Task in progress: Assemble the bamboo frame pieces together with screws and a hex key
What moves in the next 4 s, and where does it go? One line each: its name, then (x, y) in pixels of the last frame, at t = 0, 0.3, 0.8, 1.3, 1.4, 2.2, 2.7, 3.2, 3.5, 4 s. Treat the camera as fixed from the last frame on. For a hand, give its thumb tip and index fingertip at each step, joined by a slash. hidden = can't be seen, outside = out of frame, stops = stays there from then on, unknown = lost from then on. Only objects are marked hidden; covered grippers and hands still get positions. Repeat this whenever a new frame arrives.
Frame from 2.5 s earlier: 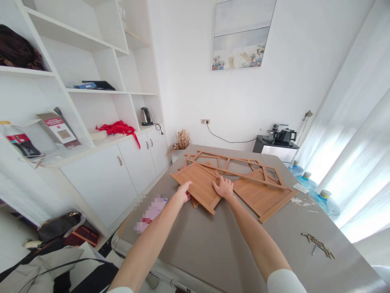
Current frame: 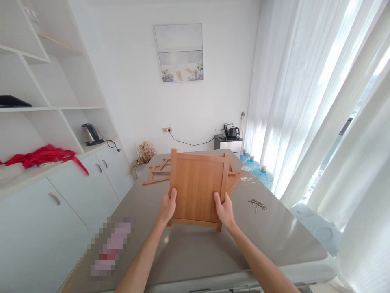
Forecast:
bamboo shelf panel: (198, 189) (236, 182) (244, 183) (253, 178) (252, 179) (213, 189) (201, 194) (203, 201) (201, 203) (200, 203)
bamboo shelf panel: (213, 193) (225, 189) (241, 183) (250, 177) (250, 179) hidden hidden hidden hidden hidden
bamboo shelf panel: (233, 181) (233, 181) (221, 179) (215, 181) (214, 182) (181, 195) (196, 189) (201, 197) stops
left hand: (177, 190)/(176, 187) (196, 177)/(193, 175) (205, 177)/(201, 175) unknown
right hand: (216, 192)/(215, 190) (244, 181)/(238, 184) (243, 183)/(237, 187) (249, 181)/(241, 184) (248, 181)/(241, 184) (229, 188)/(227, 189) (219, 198)/(222, 194) (222, 208)/(227, 204) (221, 208)/(227, 200) (233, 167)/(224, 165)

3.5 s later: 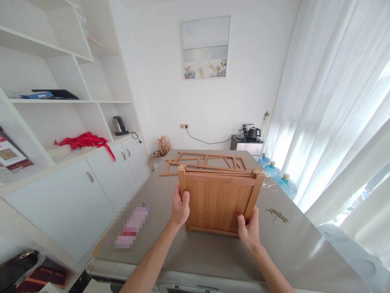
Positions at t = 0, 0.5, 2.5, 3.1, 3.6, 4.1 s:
bamboo shelf panel: (217, 203) (217, 203) (238, 189) (244, 187) (250, 185) (255, 183)
bamboo shelf panel: (217, 199) (224, 198) (240, 194) (245, 191) (250, 188) (253, 186)
left hand: (190, 189)/(189, 181) (185, 162)/(191, 169) (215, 190)/(216, 189) (205, 195)/(205, 194) (203, 194)/(203, 193) (205, 189)/(205, 188)
right hand: (238, 212)/(245, 205) (259, 170)/(247, 167) (257, 198)/(254, 203) unknown

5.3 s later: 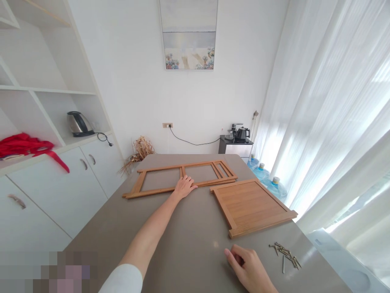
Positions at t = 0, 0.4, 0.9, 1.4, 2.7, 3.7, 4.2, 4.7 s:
bamboo ladder-like side frame: hidden (179, 179) (177, 182) (174, 183) outside outside outside hidden
right hand: (225, 251)/(237, 267) (225, 251)/(238, 269) (224, 252)/(232, 266) (223, 252)/(231, 267) (342, 260)/(326, 286) unknown

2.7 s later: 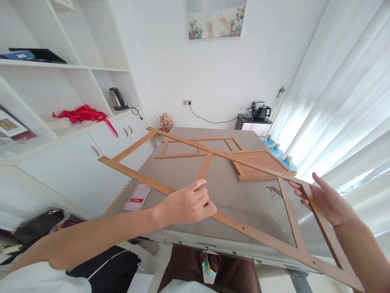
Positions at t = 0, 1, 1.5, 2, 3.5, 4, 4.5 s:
bamboo ladder-like side frame: (204, 173) (224, 197) (227, 196) (232, 199) hidden (247, 262) (192, 225)
left hand: (206, 200)/(206, 206) (228, 228)/(233, 221) (234, 235)/(238, 232) (226, 186)/(234, 181) (165, 223)/(187, 233) (182, 262)/(181, 240) (163, 215)/(159, 211)

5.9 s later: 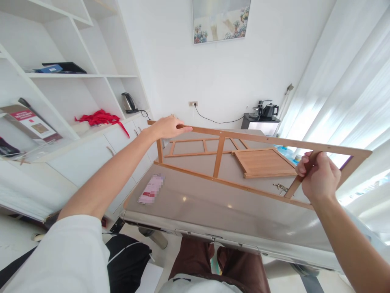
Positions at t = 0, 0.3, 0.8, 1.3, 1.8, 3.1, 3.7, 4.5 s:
bamboo ladder-like side frame: (218, 157) (209, 155) (199, 154) (211, 174) (232, 156) (185, 130) (213, 156) (207, 157)
left hand: (189, 130)/(178, 134) (185, 136)/(177, 134) (178, 136)/(178, 130) (202, 163)/(198, 154) (218, 176)/(216, 160) (183, 77)/(173, 78) (224, 144)/(227, 137) (220, 148)/(221, 141)
right hand: (320, 151)/(310, 158) (291, 161)/(284, 166) (268, 165)/(256, 161) (308, 170)/(299, 170) (353, 168)/(343, 173) (325, 195)/(314, 183) (278, 171)/(272, 181) (256, 166)/(255, 171)

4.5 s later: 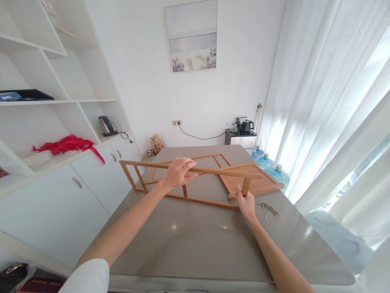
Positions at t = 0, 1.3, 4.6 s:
bamboo shelf panel: (251, 179) (246, 178) (245, 226)
left hand: (196, 174)/(196, 166) (220, 176)/(211, 178) (215, 176)/(216, 174)
right hand: (236, 187)/(236, 193) (283, 179)/(285, 180) outside/(309, 263)

